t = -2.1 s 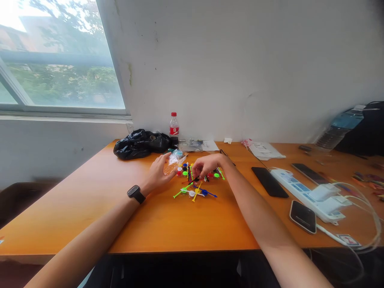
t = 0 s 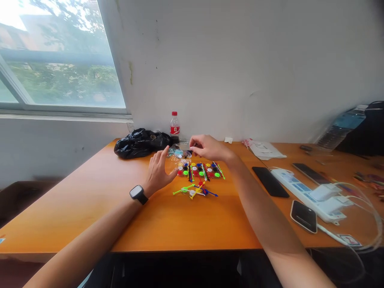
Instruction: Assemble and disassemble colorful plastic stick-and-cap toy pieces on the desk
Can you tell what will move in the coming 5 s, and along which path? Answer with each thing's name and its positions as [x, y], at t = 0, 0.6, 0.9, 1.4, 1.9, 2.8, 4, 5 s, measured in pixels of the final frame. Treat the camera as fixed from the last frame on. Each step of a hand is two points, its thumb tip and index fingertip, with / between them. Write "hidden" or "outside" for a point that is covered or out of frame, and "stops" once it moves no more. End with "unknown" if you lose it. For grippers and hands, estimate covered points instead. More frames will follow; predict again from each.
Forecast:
clear plastic bag: [175, 158] [174, 159] [172, 160] [170, 159] [170, 158] [171, 158] [172, 159] [171, 152]
black stick-and-cap toy: [190, 153] [180, 157] [175, 166] [163, 166] [161, 166] [163, 170] [164, 169] [173, 167]
red stick-and-cap toy: [200, 185] [200, 185] [200, 185] [200, 185] [200, 185] [200, 183] [178, 158] [180, 169]
left hand: [177, 168]/[170, 146] [177, 168]/[171, 152] [180, 169]/[169, 150] [177, 167]/[169, 151] [177, 166]/[166, 150] [176, 166]/[166, 150] [180, 168]/[171, 152] [183, 176]/[184, 165]
right hand: [191, 149]/[191, 151] [184, 151]/[182, 153] [183, 160]/[180, 161] [180, 163]/[180, 165] [195, 165]/[196, 162] [200, 183]/[196, 180] [179, 149]/[178, 151] [184, 153]/[182, 157]

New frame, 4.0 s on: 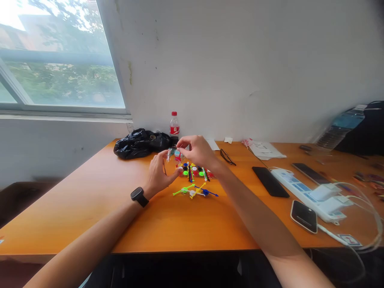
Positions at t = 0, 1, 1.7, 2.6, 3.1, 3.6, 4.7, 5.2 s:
clear plastic bag: [172, 159] [171, 152] [165, 149] [164, 149] [164, 149] [169, 153] [178, 164] [173, 154]
black stick-and-cap toy: [164, 170] [173, 167] hidden hidden hidden hidden hidden hidden
red stick-and-cap toy: [178, 158] [180, 169] [173, 169] [167, 163] [165, 162] [172, 168] [176, 172] [174, 169]
green stick-and-cap toy: [184, 190] [184, 190] [184, 190] [181, 191] [174, 179] [176, 143] [184, 169] [183, 168]
left hand: [180, 168]/[171, 152] [183, 176]/[184, 165] [177, 164]/[175, 161] [177, 162]/[173, 161] [176, 165]/[173, 162] [181, 168]/[179, 164] [188, 178]/[185, 172] [186, 175]/[183, 168]
right hand: [179, 149]/[178, 151] [184, 153]/[182, 157] [195, 170]/[191, 172] [179, 196]/[179, 194] [176, 183]/[177, 186] [182, 137]/[178, 139] [183, 154]/[182, 161] [182, 146]/[182, 152]

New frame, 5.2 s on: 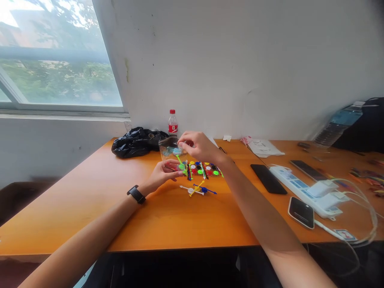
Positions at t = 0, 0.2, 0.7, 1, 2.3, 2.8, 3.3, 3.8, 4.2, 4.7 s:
clear plastic bag: [172, 153] [173, 154] [158, 145] [160, 145] [172, 153] [174, 153] [174, 154] [178, 157] stops
green stick-and-cap toy: [182, 166] [183, 167] [169, 154] [171, 155] [180, 165] [180, 165] [181, 166] [183, 169] stops
white stick-and-cap toy: [190, 190] [190, 190] [190, 190] [190, 190] [200, 165] [202, 167] [202, 142] [190, 140] [191, 141] [191, 146]
left hand: [185, 174]/[182, 166] [185, 175]/[183, 168] [174, 160]/[170, 156] [174, 160]/[169, 156] [182, 169]/[179, 163] [183, 171]/[179, 165] [183, 171]/[179, 165] [184, 175]/[181, 167] stops
right hand: [180, 144]/[180, 150] [181, 140]/[177, 129] [189, 185]/[193, 182] [192, 194]/[192, 188] [201, 153]/[202, 153] [200, 169]/[205, 168] [199, 142]/[205, 144] [191, 140]/[193, 142] [195, 139]/[192, 143] [195, 142]/[191, 144]

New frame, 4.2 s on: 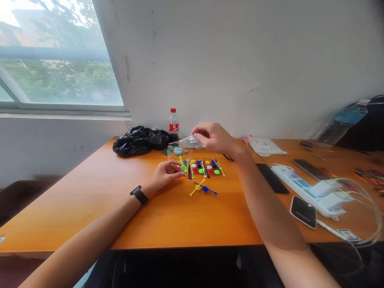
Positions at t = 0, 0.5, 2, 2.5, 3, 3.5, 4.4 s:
clear plastic bag: [179, 155] [180, 158] [180, 162] [180, 161] [165, 148] [169, 148] [179, 154]
green stick-and-cap toy: [184, 167] [184, 169] [186, 170] [186, 170] [175, 158] [178, 160] [184, 167]
white stick-and-cap toy: [192, 139] [191, 145] [177, 165] [178, 167] [167, 157] [170, 159] [176, 165]
yellow stick-and-cap toy: [197, 187] [197, 187] [197, 187] [197, 187] [197, 187] [195, 186] [192, 126]
blue stick-and-cap toy: [205, 189] [205, 189] [205, 189] [205, 189] [205, 189] [205, 189] [188, 139]
left hand: [185, 174]/[182, 166] [186, 175]/[183, 168] [187, 176]/[183, 175] [187, 175]/[184, 170] [178, 161]/[173, 164] [181, 164]/[174, 166] [185, 171]/[180, 170]
right hand: [196, 137]/[193, 141] [196, 141]/[192, 143] [182, 154]/[180, 157] [182, 147]/[188, 155] [201, 183]/[195, 180] [199, 194]/[197, 187] [188, 135]/[190, 127]

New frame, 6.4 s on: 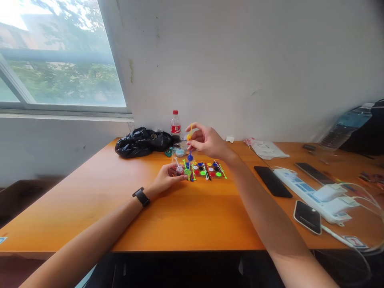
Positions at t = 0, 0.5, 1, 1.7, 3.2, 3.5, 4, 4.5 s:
clear plastic bag: [182, 159] [182, 160] [182, 160] [182, 160] [187, 181] [186, 192] [177, 155] [180, 152]
black stick-and-cap toy: hidden hidden hidden hidden [181, 186] [179, 193] [173, 163] [176, 155]
red stick-and-cap toy: hidden hidden hidden hidden [187, 189] [186, 198] [177, 160] [182, 154]
green stick-and-cap toy: [187, 172] [187, 172] [187, 172] [188, 172] [193, 186] [192, 197] [182, 164] [185, 160]
yellow stick-and-cap toy: [189, 137] [188, 136] [185, 140] [184, 152] hidden hidden [175, 147] [184, 139]
blue stick-and-cap toy: [190, 158] [189, 157] [190, 157] [192, 159] [187, 177] [187, 185] [184, 160] [190, 159]
left hand: [188, 176]/[184, 174] [187, 176]/[184, 172] [188, 176]/[184, 173] [188, 178]/[186, 172] [185, 172]/[188, 173] [188, 174]/[191, 178] [186, 175]/[187, 172] [185, 170]/[184, 165]
right hand: [187, 143]/[187, 135] [186, 134]/[185, 133] [187, 136]/[188, 138] [186, 144]/[184, 144] [189, 165]/[193, 166] [186, 178]/[191, 176] [185, 144]/[186, 147] [187, 141]/[189, 145]

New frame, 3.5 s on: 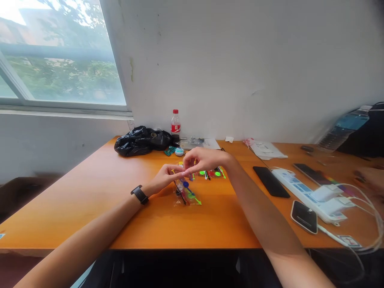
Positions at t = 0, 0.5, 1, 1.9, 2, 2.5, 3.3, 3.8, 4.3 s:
clear plastic bag: [185, 190] [176, 154] [180, 150] [184, 159] [184, 159] [186, 160] [190, 174] [192, 194] [194, 199]
black stick-and-cap toy: [178, 192] [173, 162] [176, 154] [179, 164] [178, 165] [180, 167] [184, 175] [185, 193] [187, 199]
red stick-and-cap toy: [185, 197] [176, 159] [181, 153] [183, 165] [184, 166] [186, 168] [190, 178] [190, 201] [192, 209]
green stick-and-cap toy: [191, 196] [182, 163] [185, 159] [188, 169] [188, 169] [189, 171] [193, 181] [195, 205] [197, 209]
yellow stick-and-cap toy: hidden [175, 145] [184, 138] [184, 157] [184, 157] [186, 156] hidden hidden hidden
blue stick-and-cap toy: [186, 184] [183, 159] [189, 158] [191, 165] [192, 166] [192, 168] [196, 178] [198, 201] [201, 205]
left hand: [188, 173]/[190, 177] [185, 174]/[186, 171] [184, 169]/[184, 164] [186, 171]/[185, 168] [186, 171]/[185, 169] [187, 173]/[185, 171] [190, 179]/[193, 177] [194, 183]/[196, 182] [191, 179]/[188, 179]
right hand: [185, 176]/[191, 174] [185, 143]/[186, 146] [187, 139]/[189, 144] [184, 148]/[182, 147] [184, 150]/[182, 149] [186, 156]/[179, 151] [191, 165]/[195, 166] [201, 174]/[203, 171] [199, 177]/[199, 169]

